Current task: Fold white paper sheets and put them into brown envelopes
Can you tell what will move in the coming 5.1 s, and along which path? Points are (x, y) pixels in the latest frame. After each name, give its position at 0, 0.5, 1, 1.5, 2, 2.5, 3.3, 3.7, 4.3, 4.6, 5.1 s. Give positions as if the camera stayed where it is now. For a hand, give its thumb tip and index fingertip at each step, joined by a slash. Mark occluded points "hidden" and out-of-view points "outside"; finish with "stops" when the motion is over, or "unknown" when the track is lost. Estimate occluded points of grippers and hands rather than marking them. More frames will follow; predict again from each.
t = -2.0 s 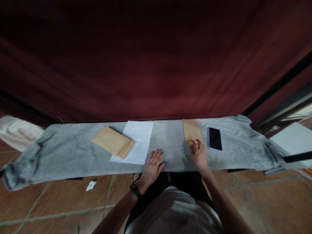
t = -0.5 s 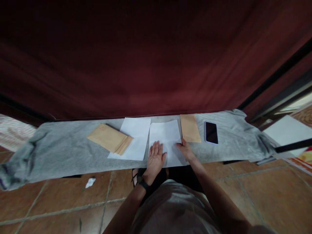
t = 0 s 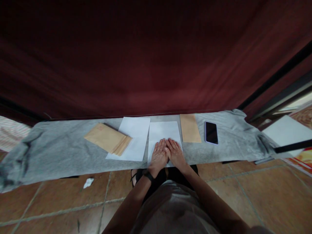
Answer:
left hand: (165, 152)/(167, 142) (155, 148)/(150, 139) (172, 140)/(171, 132) (158, 130)/(155, 124) (164, 168)/(164, 153) (155, 165)/(158, 164) (151, 150)/(150, 155) (150, 144)/(149, 147) (151, 138)/(148, 138) stops
right hand: (167, 150)/(166, 142) (174, 151)/(174, 141) (174, 151)/(175, 142) (174, 151)/(175, 141) (175, 151)/(175, 142) (183, 166)/(176, 160) (180, 147)/(180, 148) (177, 142)/(179, 141) (176, 135)/(178, 133) (176, 133)/(178, 128) (165, 141)/(165, 133)

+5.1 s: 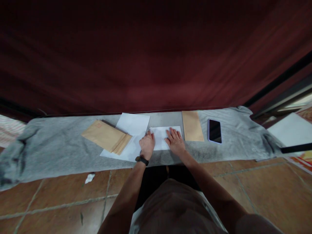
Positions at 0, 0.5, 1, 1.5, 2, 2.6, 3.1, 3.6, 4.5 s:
left hand: (152, 135)/(149, 134) (172, 140)/(170, 131) (164, 140)/(159, 132) (164, 140)/(159, 132) (162, 140)/(159, 132) (171, 136)/(166, 128) (158, 142)/(154, 134) stops
right hand: (166, 140)/(167, 131) (169, 141)/(167, 132) (170, 138)/(172, 130) (173, 137)/(175, 129) (170, 136)/(170, 128) (173, 136)/(172, 128) (172, 135)/(172, 128) (166, 144)/(166, 136) (180, 141)/(180, 139)

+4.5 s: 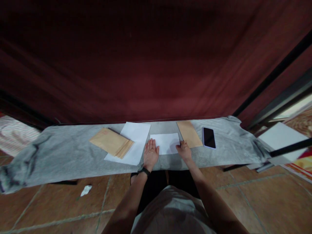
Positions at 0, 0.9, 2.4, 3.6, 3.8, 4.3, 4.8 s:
left hand: (157, 147)/(154, 141) (158, 146)/(161, 145) (155, 148)/(152, 141) (160, 145)/(156, 138) (160, 145)/(156, 138) (160, 146)/(157, 139) (170, 158)/(167, 147)
right hand: (178, 146)/(178, 145) (175, 146)/(174, 146) (171, 147)/(172, 140) (170, 145)/(172, 138) (171, 145)/(174, 138) (170, 150)/(170, 143) (173, 152)/(174, 143)

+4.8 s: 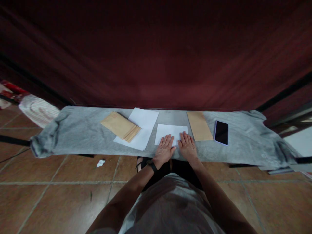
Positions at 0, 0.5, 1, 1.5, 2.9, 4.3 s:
left hand: (176, 147)/(174, 137) (167, 151)/(164, 139) (168, 151)/(165, 139) (175, 143)/(174, 134) (168, 135)/(166, 127) (164, 144)/(160, 135)
right hand: (180, 142)/(181, 134) (180, 142)/(181, 134) (176, 145)/(176, 137) (178, 145)/(178, 137) (175, 135)/(177, 128) (189, 130)/(190, 125)

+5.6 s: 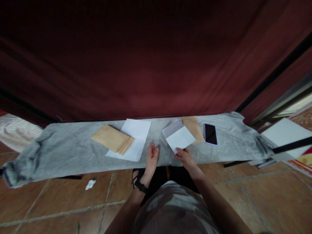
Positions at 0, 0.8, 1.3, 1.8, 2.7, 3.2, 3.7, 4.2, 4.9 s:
white paper sheet: (178, 137) (167, 143) (166, 142) (166, 143) (165, 141) (166, 144) stops
left hand: (157, 149)/(152, 143) (160, 150)/(157, 141) (173, 149)/(172, 141) (159, 140)/(156, 135) (167, 151)/(172, 148) (167, 150)/(168, 142) (163, 146)/(162, 138) (160, 145)/(157, 137) (165, 151)/(164, 142)
right hand: (177, 149)/(178, 147) (172, 153)/(170, 148) (172, 155)/(170, 147) (171, 155)/(170, 146) (184, 142)/(182, 140) (174, 147)/(172, 140) (167, 146)/(168, 139) (174, 149)/(177, 140) (166, 143)/(166, 136)

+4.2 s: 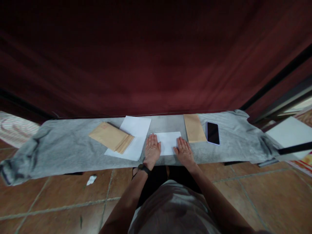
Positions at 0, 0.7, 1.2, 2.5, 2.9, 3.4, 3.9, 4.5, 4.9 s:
white paper sheet: (167, 143) (166, 143) (167, 144) (167, 144) (169, 134) (168, 142) (166, 143) (166, 141) (166, 138)
left hand: (160, 144)/(157, 136) (166, 150)/(164, 141) (166, 149)/(163, 141) (165, 156)/(165, 149) (155, 153)/(159, 142) (160, 158)/(166, 150) (159, 158)/(163, 154) (157, 146)/(157, 147) (156, 140)/(156, 142)
right hand: (175, 148)/(178, 139) (167, 142)/(167, 135) (175, 146)/(178, 137) (175, 136)/(174, 133) (180, 138)/(180, 140) (180, 149)/(178, 149) (183, 158)/(175, 154) (178, 145)/(177, 147) (177, 140)/(177, 141)

